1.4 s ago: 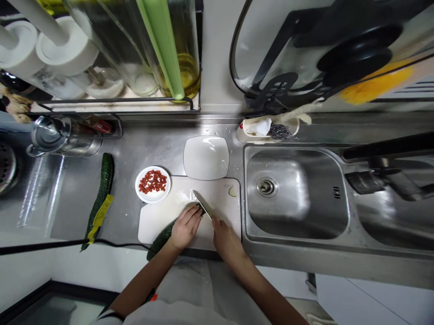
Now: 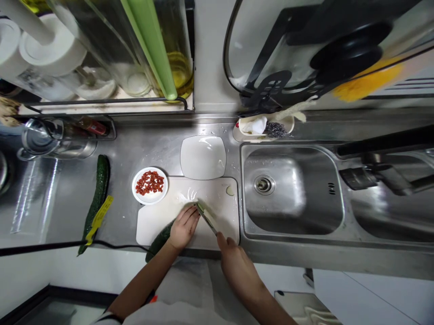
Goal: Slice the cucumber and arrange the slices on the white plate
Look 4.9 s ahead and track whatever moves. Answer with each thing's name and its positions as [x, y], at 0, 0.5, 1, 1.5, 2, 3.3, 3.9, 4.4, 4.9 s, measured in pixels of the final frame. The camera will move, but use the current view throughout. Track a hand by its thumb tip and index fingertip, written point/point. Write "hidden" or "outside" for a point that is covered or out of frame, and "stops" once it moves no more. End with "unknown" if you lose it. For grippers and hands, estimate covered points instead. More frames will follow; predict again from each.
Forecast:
kitchen knife: [209, 218] [208, 217] [205, 213] [203, 210] hidden [209, 220] [207, 217] [204, 212] hidden
right hand: [232, 250]/[217, 236] [231, 247]/[216, 234] [225, 241]/[214, 232] [222, 234]/[211, 225] unknown

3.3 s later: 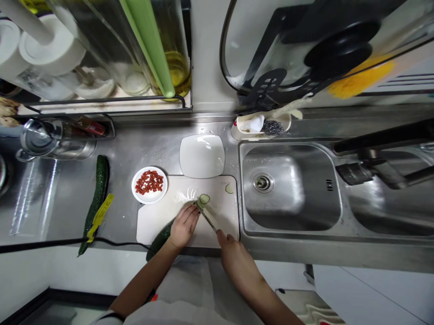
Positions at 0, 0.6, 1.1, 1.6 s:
kitchen knife: [209, 218] [207, 215] [204, 210] hidden
right hand: [233, 247]/[217, 234] [228, 242]/[215, 232] [223, 235]/[212, 226] unknown

